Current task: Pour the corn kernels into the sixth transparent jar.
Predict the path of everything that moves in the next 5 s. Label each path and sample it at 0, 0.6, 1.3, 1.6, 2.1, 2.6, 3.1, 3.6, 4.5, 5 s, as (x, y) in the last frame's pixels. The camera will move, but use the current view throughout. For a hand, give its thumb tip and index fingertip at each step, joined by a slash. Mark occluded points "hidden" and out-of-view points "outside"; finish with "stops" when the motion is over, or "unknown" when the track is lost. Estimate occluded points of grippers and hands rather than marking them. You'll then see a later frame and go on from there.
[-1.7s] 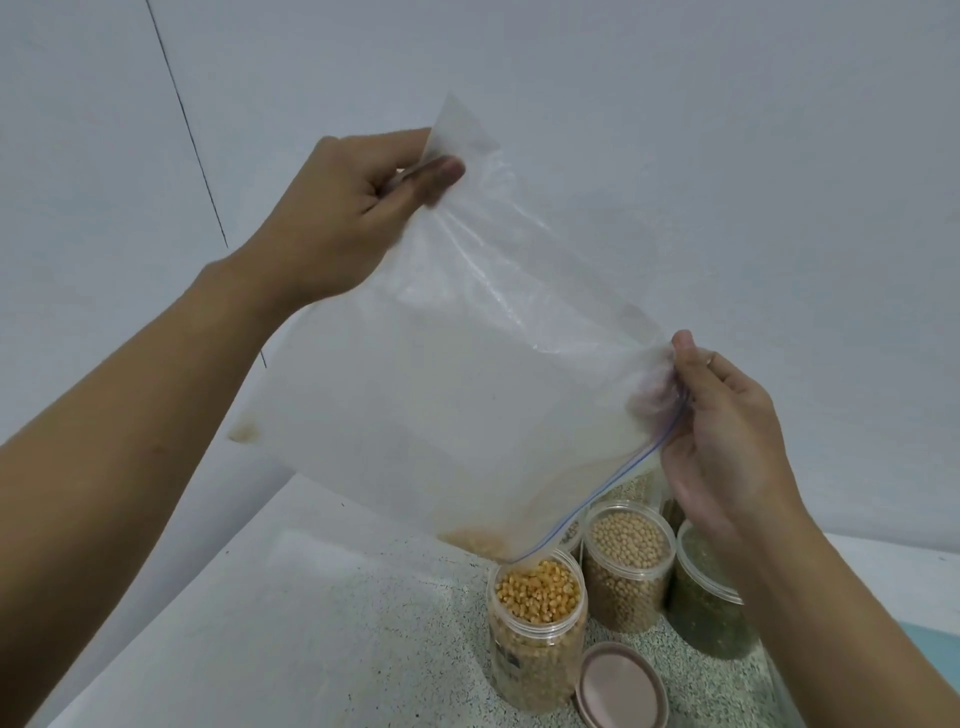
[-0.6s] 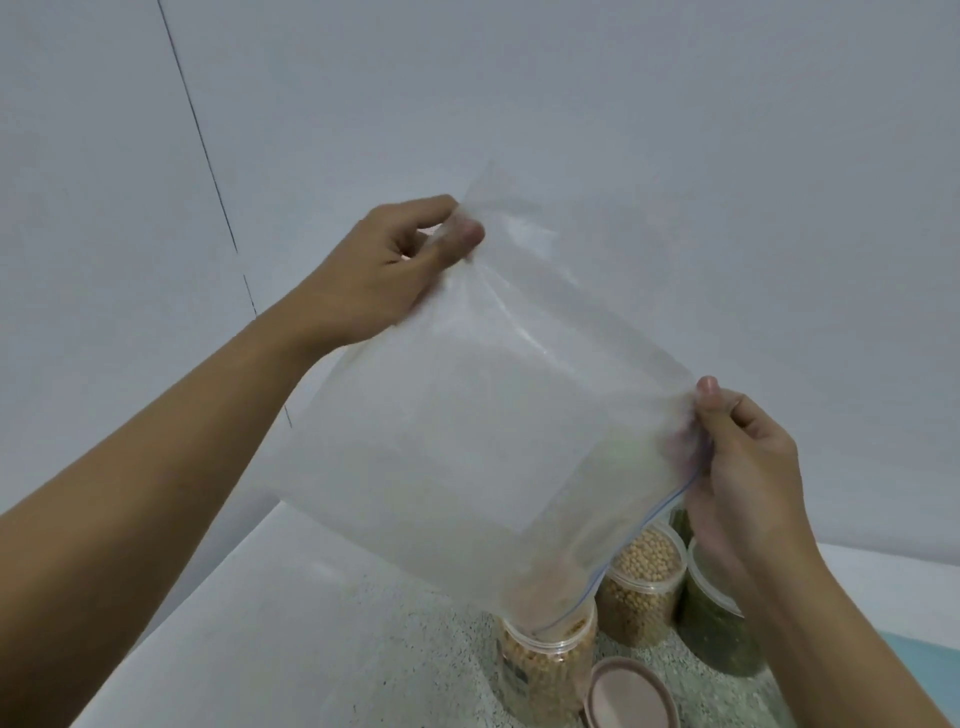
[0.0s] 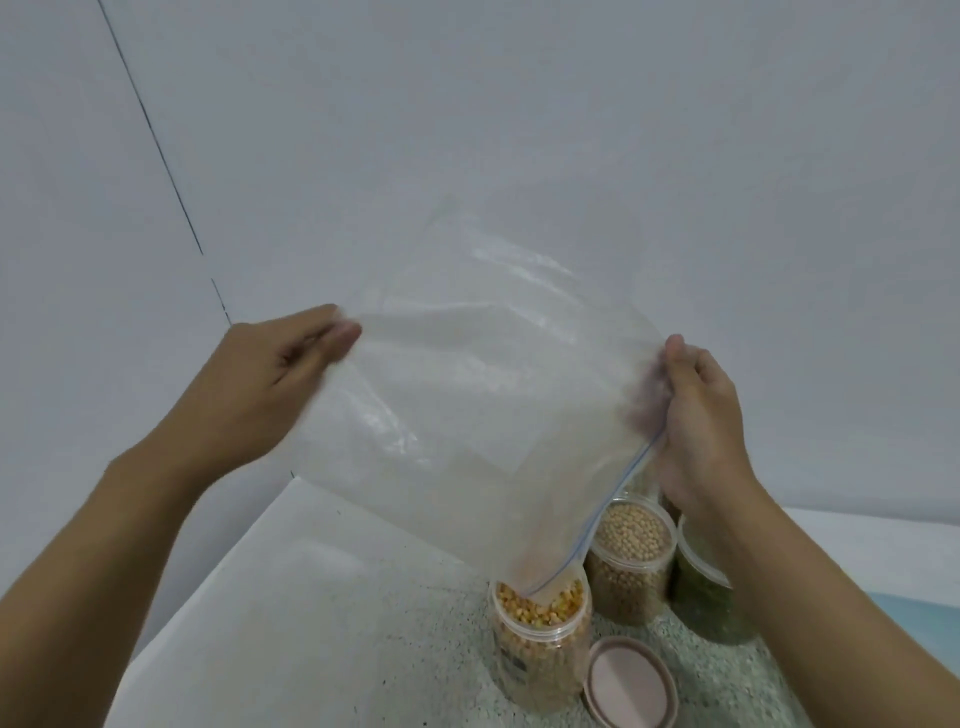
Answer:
clear zip bag: (473, 402) (486, 404) (471, 445) (456, 446) (478, 533) (568, 530) (855, 579) outside outside outside
light blue rectangular lid: (922, 627) (922, 627) (922, 627) (922, 627) (922, 627) (922, 627) (922, 627) (922, 627) (922, 673) (917, 537)
clear rectangular plastic container: hidden hidden hidden hidden hidden outside outside outside (899, 719) (895, 579)
left hand: (353, 329)/(326, 373) (372, 340)/(331, 381) (342, 430)/(333, 460) (363, 479)/(344, 514) (409, 344)/(418, 339) (532, 328)/(528, 368) (696, 334)/(727, 364) (799, 441)/(827, 465) (892, 667)/(870, 648) (892, 537)/(856, 555)
right hand: (676, 338)/(658, 369) (673, 353)/(655, 376) (543, 298)/(555, 261) (502, 319)/(513, 287) (451, 355)/(447, 340) (636, 413)/(629, 393) outside/(953, 443) outside outside outside

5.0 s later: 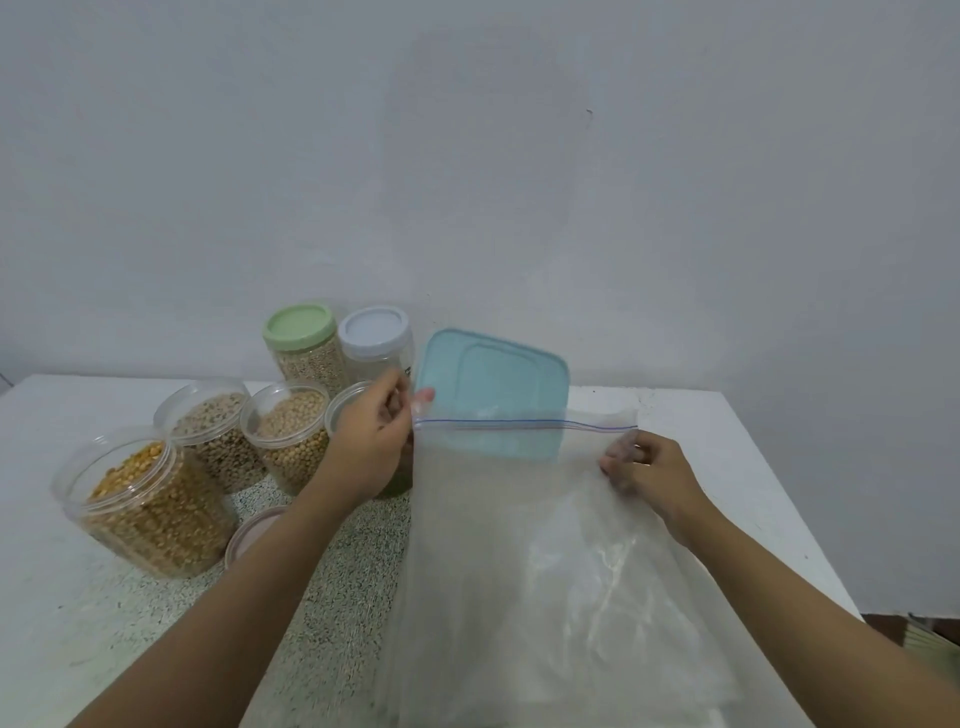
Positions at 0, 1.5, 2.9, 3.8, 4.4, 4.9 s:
clear zip bag: (547, 567) (499, 553) stops
clear jar of corn kernels: (150, 507) (150, 507) (144, 508) (175, 514) (170, 528) (163, 530)
pink round lid: (255, 537) (255, 537) (275, 560) (103, 431) (91, 473) (91, 468)
light blue rectangular lid: (492, 390) (498, 476) stops
clear rectangular plastic container: (492, 428) (495, 511) stops
left hand: (432, 389)/(417, 408) (407, 471)/(405, 508) (99, 475)/(134, 426) (151, 515)/(161, 418) (142, 510)/(155, 432) (114, 522)/(152, 434)
right hand: (605, 468)/(616, 464) (537, 437)/(539, 440) (228, 551)/(235, 504) (49, 431)/(92, 397) (32, 498)/(55, 442) (26, 508)/(42, 449)

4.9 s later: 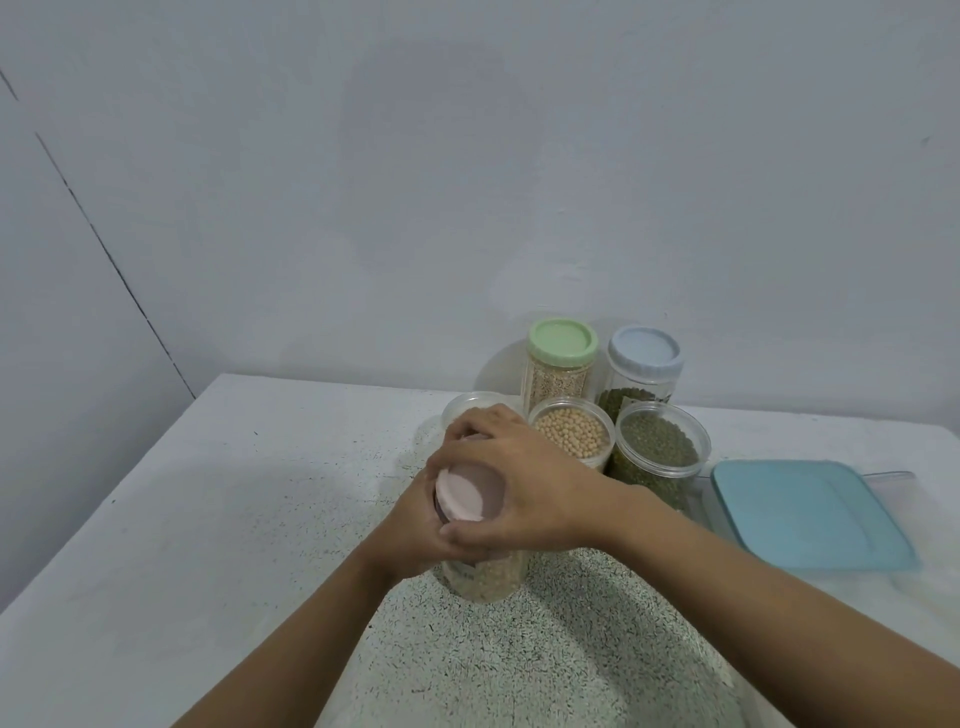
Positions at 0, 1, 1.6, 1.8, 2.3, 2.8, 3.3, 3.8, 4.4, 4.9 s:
left hand: (496, 547)/(482, 452) (504, 545)/(489, 456) (507, 538)/(495, 457) (509, 539)/(508, 457) (508, 543)/(496, 459) (508, 542)/(498, 457) (506, 546)/(494, 455) (500, 549)/(495, 463) (501, 543)/(484, 458) (509, 543)/(495, 454)
right hand: (438, 530)/(423, 466) (443, 521)/(443, 448) (429, 516)/(451, 449) (413, 484)/(487, 442) (427, 500)/(458, 449) (455, 515)/(427, 457) (447, 517)/(443, 449) (437, 512)/(444, 449) (433, 515)/(445, 448) (464, 511)/(458, 442)

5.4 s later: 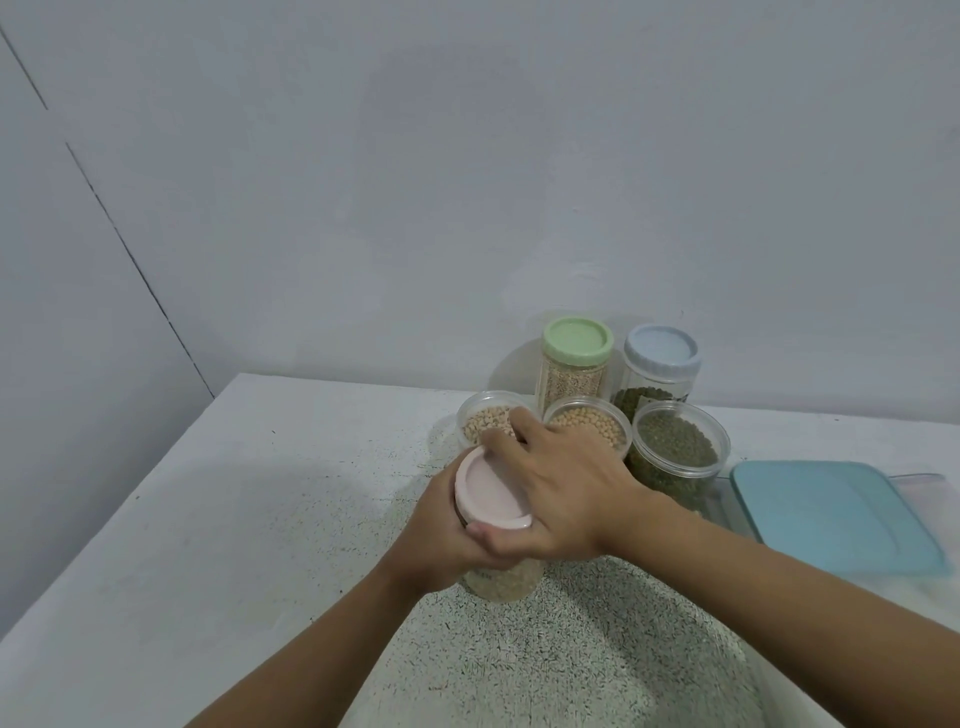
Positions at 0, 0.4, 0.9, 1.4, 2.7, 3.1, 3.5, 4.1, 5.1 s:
clear jar of corn kernels: (501, 563) (500, 545) (501, 542) (535, 410) (505, 370) (514, 374) stops
pink round lid: (497, 488) (504, 487) (508, 486) (545, 312) (501, 334) stops
light blue rectangular lid: (837, 516) (837, 516) (837, 516) (837, 516) (837, 516) (837, 516) (837, 516) (837, 516) (856, 540)
clear rectangular plastic container: (822, 551) (822, 551) (822, 551) (822, 551) (822, 551) (822, 551) (822, 551) (822, 551) (864, 580)
left hand: (514, 547)/(503, 461) (519, 572)/(506, 455) (481, 465)/(497, 455) (505, 277)/(540, 307) (486, 311)/(507, 320) (481, 315)/(493, 330) (550, 336)/(553, 346) (772, 456)/(783, 457) (862, 606)/(768, 478)
right hand: (468, 525)/(492, 441) (477, 538)/(486, 438) (482, 527)/(502, 457) (530, 321)/(526, 304) (481, 352)/(505, 328) (489, 328)/(504, 304) (612, 315)/(610, 325) (803, 473)/(791, 456) (910, 616)/(867, 514)

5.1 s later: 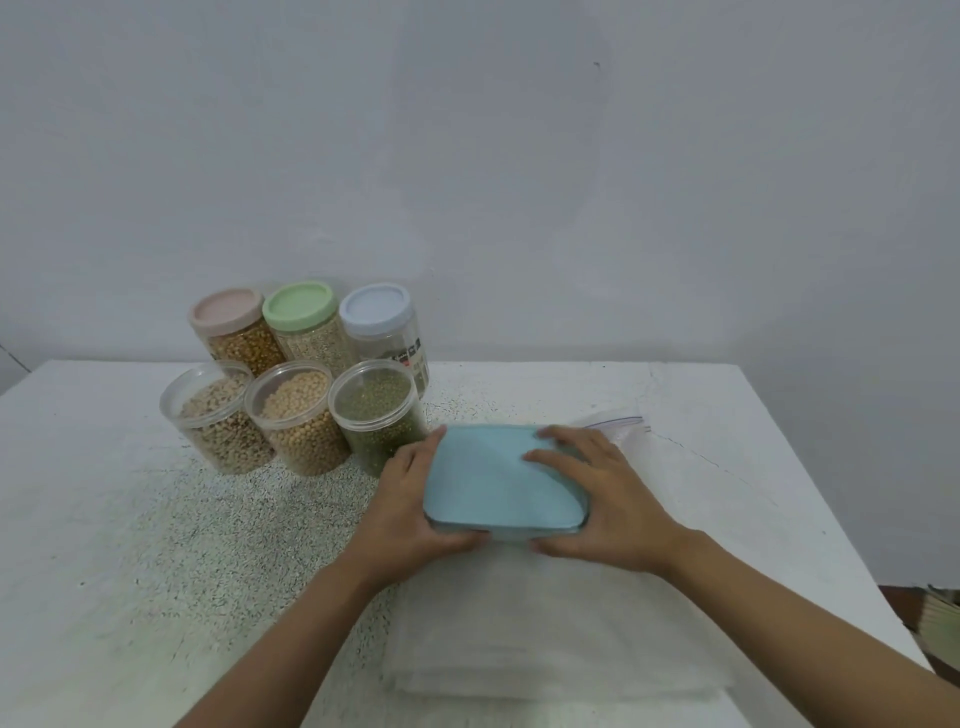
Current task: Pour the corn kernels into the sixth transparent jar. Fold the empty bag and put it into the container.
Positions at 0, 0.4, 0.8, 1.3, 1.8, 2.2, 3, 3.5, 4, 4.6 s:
light blue rectangular lid: (506, 477) (503, 476) (503, 475) (493, 471) (439, 380) (318, 475) (331, 542) stops
clear rectangular plastic container: (506, 513) (514, 510) (513, 506) (529, 503) (506, 485) (510, 468) (337, 517) (313, 525) stops
left hand: (489, 536)/(446, 425) (584, 512)/(560, 467) (591, 530)/(553, 487) (560, 450)/(542, 468) (404, 348)/(423, 373) (222, 478)/(244, 470) (201, 508)/(248, 513) (255, 517)/(258, 506) (340, 471)/(343, 473) (521, 492)/(509, 454)
right hand: (529, 542)/(525, 452) (542, 541)/(555, 438) (543, 535)/(558, 440) (539, 547)/(558, 440) (538, 549)/(551, 431) (543, 527)/(559, 466) (371, 572)/(415, 509) (321, 585)/(361, 509) (388, 480)/(403, 483) (562, 498)/(570, 464)

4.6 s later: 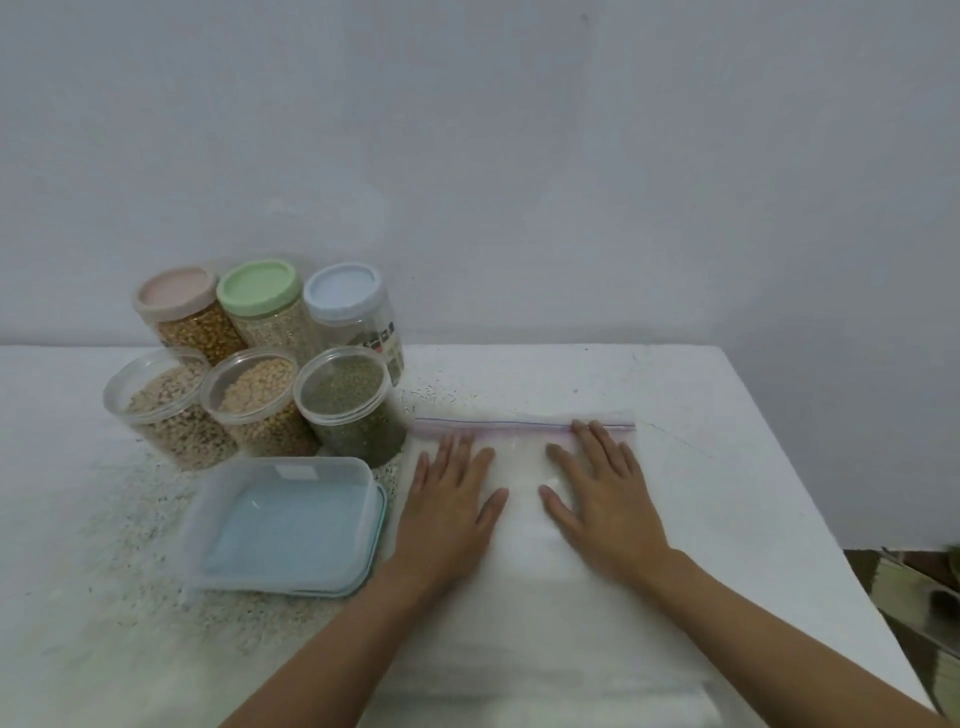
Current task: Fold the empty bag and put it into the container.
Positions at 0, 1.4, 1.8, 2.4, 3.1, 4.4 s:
clear zip bag: (528, 540) (542, 524) (543, 525) (543, 522) (546, 521) (556, 522)
left hand: (503, 483)/(489, 443) (523, 467)/(505, 423) (531, 518)/(506, 455) (531, 525)/(518, 487) (551, 619)/(507, 494) (527, 407)/(534, 396)
right hand: (544, 488)/(552, 451) (565, 467)/(556, 422) (558, 471)/(556, 424) (547, 527)/(553, 462) (585, 532)/(592, 486) (590, 423)/(590, 394)

